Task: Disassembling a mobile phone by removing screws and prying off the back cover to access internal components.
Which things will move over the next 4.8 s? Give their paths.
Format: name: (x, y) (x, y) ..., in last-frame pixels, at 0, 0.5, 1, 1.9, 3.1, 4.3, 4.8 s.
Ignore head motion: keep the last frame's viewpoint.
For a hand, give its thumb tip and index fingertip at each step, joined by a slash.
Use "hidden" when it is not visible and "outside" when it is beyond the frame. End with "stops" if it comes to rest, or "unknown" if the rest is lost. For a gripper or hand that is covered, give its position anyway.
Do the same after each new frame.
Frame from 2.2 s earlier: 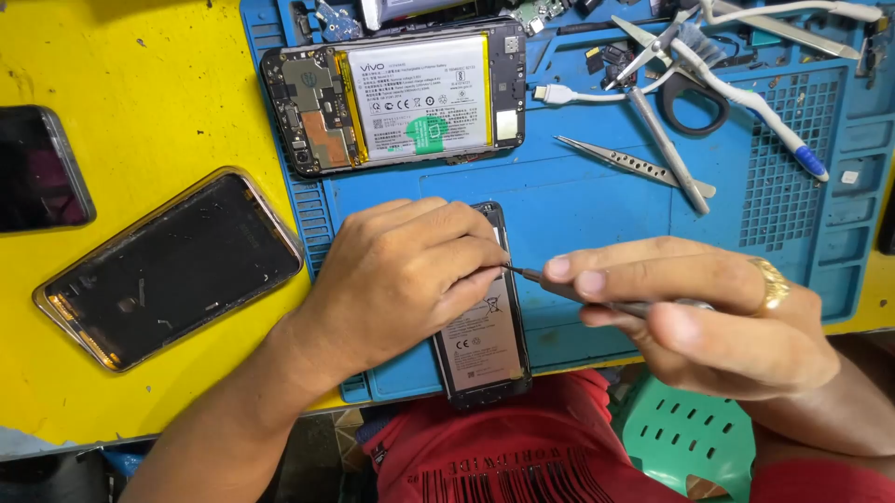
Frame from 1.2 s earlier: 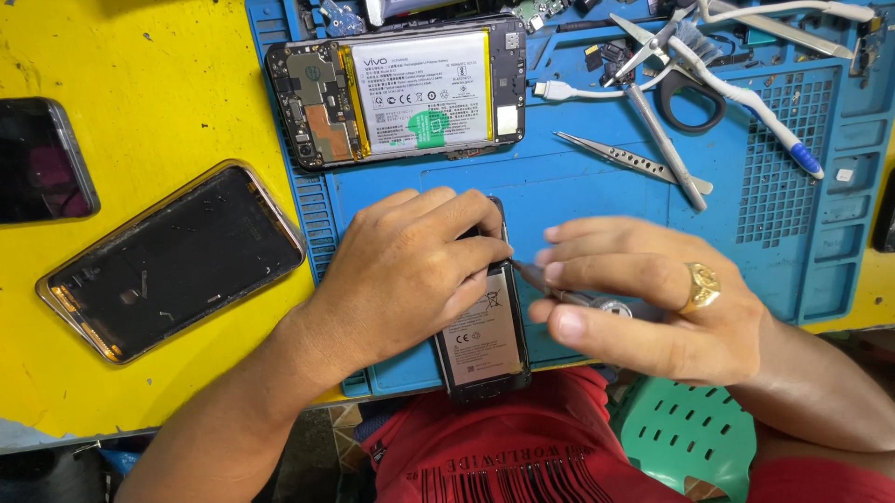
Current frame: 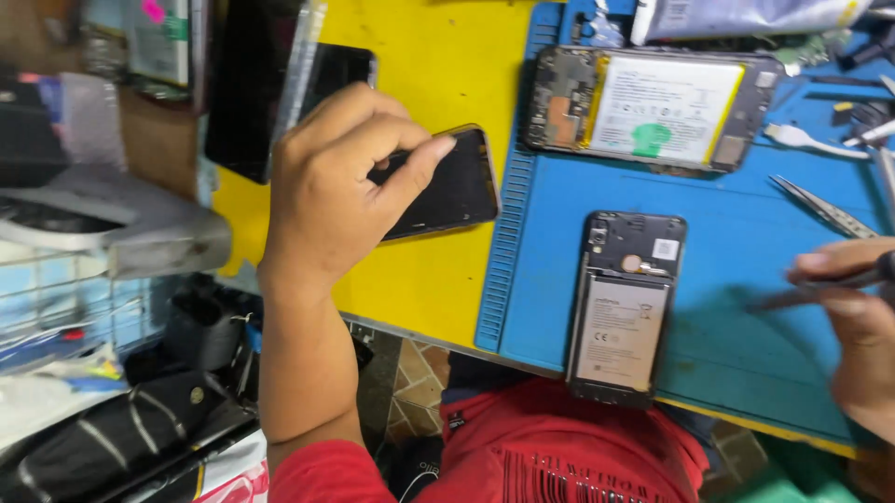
silver precision screwdriver: (832, 285) (830, 235) (867, 219) (667, 352) (856, 398) (701, 434) (677, 449)
opened Infinix phone with exposed battery: (625, 309) (625, 309) (625, 309) (625, 309) (620, 259) (615, 250) (618, 250)
left hand: (446, 140)/(419, 151) (373, 184)/(374, 175) (421, 172)/(420, 169) (582, 81)/(573, 97) (643, 298)/(647, 285) (621, 348)/(609, 350) (620, 348)/(615, 349)
right hand: (831, 272)/(805, 276) (797, 233)/(811, 161) (857, 217)/outside (668, 381)/(680, 372) (766, 398)/(766, 383) (715, 460)/(660, 392) (659, 476)/(646, 470)

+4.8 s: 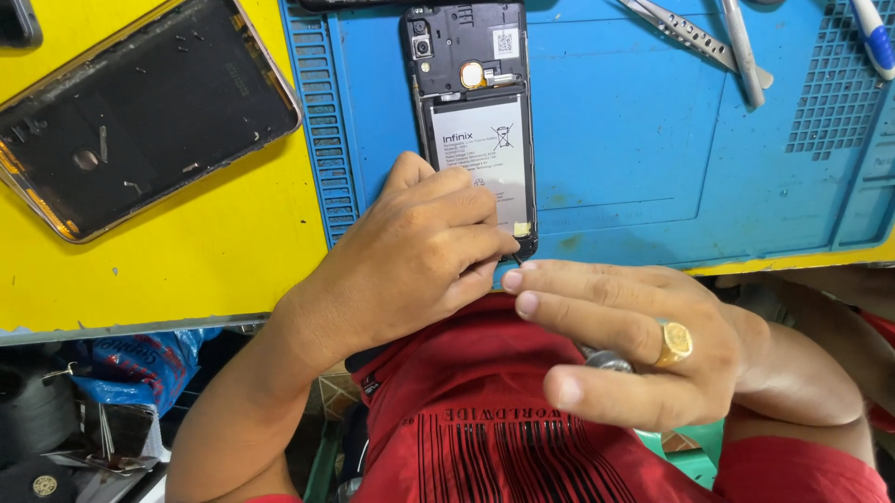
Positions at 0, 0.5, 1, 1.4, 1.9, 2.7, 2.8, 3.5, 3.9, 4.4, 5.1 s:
silver precision screwdriver: (587, 344) (575, 302) (567, 301) (563, 290) (566, 282) (557, 310) (563, 301) (576, 322) (583, 325) (580, 332) (558, 315)
left hand: (505, 251)/(500, 253) (428, 248)/(435, 243) (431, 231)/(432, 235) (432, 234)/(434, 233) (327, 232)/(328, 219) (131, 86)/(122, 69) (134, 83)/(130, 85) (496, 256)/(484, 252) (507, 259)/(495, 262) (494, 265)/(502, 263) (219, 100)/(215, 91)
right hand: (576, 380)/(561, 382) (557, 328)/(571, 332) (566, 341)/(582, 329) (572, 340)/(576, 317) (590, 295)/(587, 296) (556, 312)/(544, 307) (569, 307)/(570, 298) (609, 364)/(612, 360) (621, 385)/(614, 375) (597, 374)/(576, 362) (583, 334)/(570, 324)

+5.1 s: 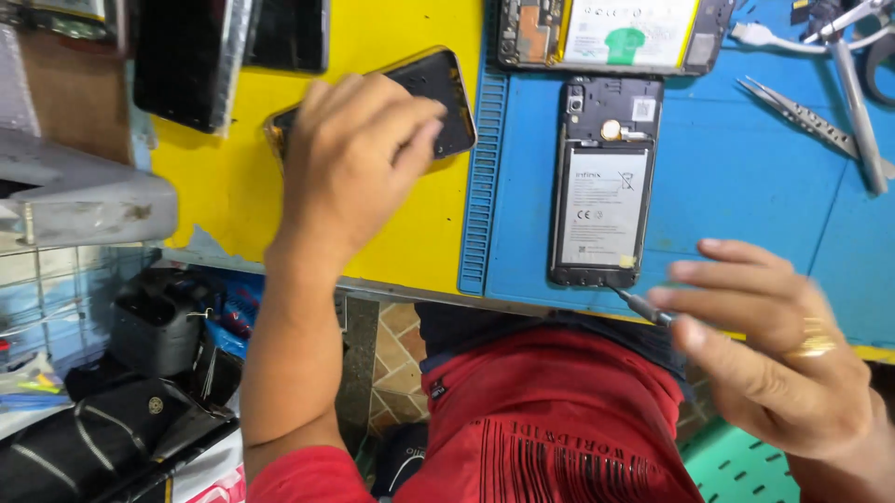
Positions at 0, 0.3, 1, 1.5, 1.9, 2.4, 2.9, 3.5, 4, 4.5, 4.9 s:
silver precision screwdriver: (664, 320) (659, 323) (676, 317) (669, 298) (660, 301) (650, 295) (652, 299) (652, 304) (653, 311) (651, 307) (655, 317)
left hand: (435, 121)/(437, 114) (407, 90)/(399, 83) (579, 269)/(556, 263) (597, 265)/(588, 264) (587, 271)/(593, 268) (584, 266)/(587, 264) (387, 91)/(392, 91) (422, 82)/(412, 82) (440, 115)/(419, 134) (578, 275)/(569, 274) (589, 278)/(583, 277)
right hand: (682, 345)/(677, 323) (653, 342)/(654, 321) (659, 341)/(659, 318) (668, 329)/(689, 308) (669, 335)/(647, 307) (653, 325)/(635, 306) (651, 312)/(642, 295) (629, 313)/(629, 299) (637, 302)/(629, 287) (651, 320)/(683, 316) (655, 338)/(676, 326)

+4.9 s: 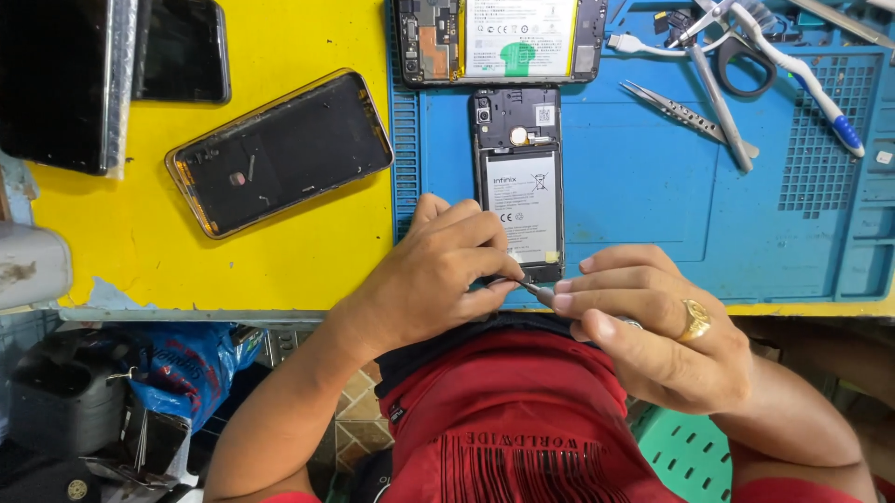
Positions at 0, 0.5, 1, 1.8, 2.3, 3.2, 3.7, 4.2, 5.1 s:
right hand: (578, 328)/(589, 314) (582, 340)/(587, 324) (574, 343)/(555, 321) (548, 342)/(485, 328) (570, 324)/(511, 323) (564, 306)/(516, 301) (565, 315)/(507, 327) (556, 324)/(513, 321) (557, 343)/(509, 326)

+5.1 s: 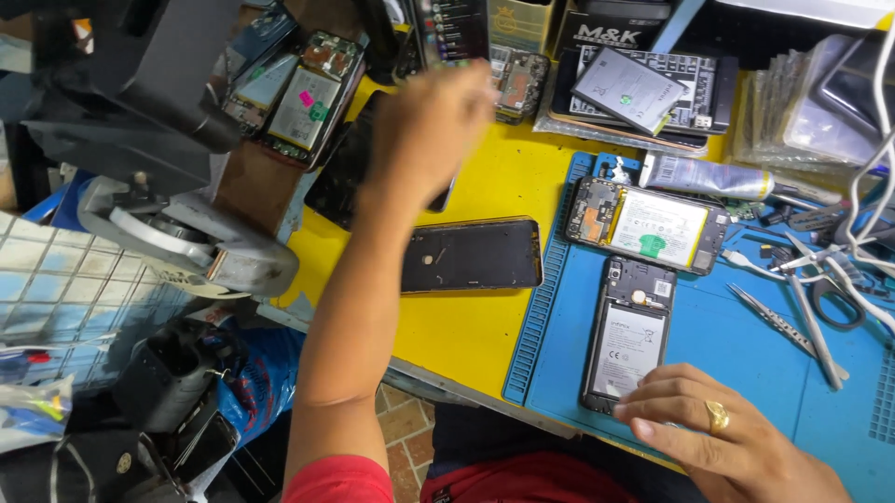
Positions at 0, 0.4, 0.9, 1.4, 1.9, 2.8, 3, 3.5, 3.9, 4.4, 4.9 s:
silver precision screwdriver: hidden hidden (662, 396) (721, 297) (743, 315) (742, 328) (762, 328) (762, 335) (710, 358) (660, 301) (727, 310)
left hand: (495, 95)/(502, 82) (643, 271)/(623, 258) (652, 274)/(630, 269) (653, 292)/(668, 277) (646, 279)/(657, 260) (637, 263)/(643, 245) (635, 259)/(639, 244) (645, 286)/(636, 256) (689, 363)/(700, 353) (669, 324)/(659, 293) (525, 165)/(518, 163)
right hand: (660, 456)/(633, 422) (662, 468)/(620, 441) (692, 413)/(687, 367) (717, 314)/(723, 260) (701, 316)/(746, 261) (775, 336)/(750, 275) (734, 322)/(757, 274) (794, 335)/(762, 278) (677, 367)/(705, 290) (676, 341)/(667, 310) (704, 325)/(714, 316)

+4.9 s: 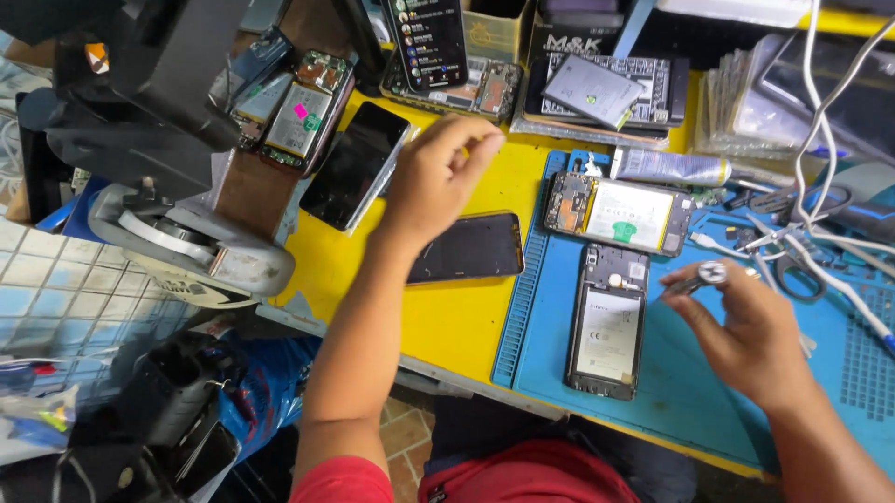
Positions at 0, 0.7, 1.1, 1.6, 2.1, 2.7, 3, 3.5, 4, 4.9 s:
silver precision screwdriver: (691, 282) (732, 265) (732, 268) (723, 275) (669, 390) (624, 374) (628, 398) (609, 408) (606, 394) (633, 374)
left hand: (495, 153)/(489, 152) (482, 225)/(475, 231) (481, 223)/(478, 236) (496, 226)/(487, 228) (586, 371)/(584, 363) (583, 368)/(577, 364) (574, 381)/(578, 373) (572, 383)/(579, 375) (574, 375)/(575, 367) (557, 294)/(550, 287)
right hand: (672, 297)/(680, 288) (705, 274)/(773, 224) (705, 284)/(777, 234) (706, 292)/(756, 246) (654, 404)/(715, 380) (619, 394)/(649, 369) (629, 416)/(613, 382) (588, 420)/(595, 413) (613, 413)/(604, 386) (627, 382)/(619, 349)

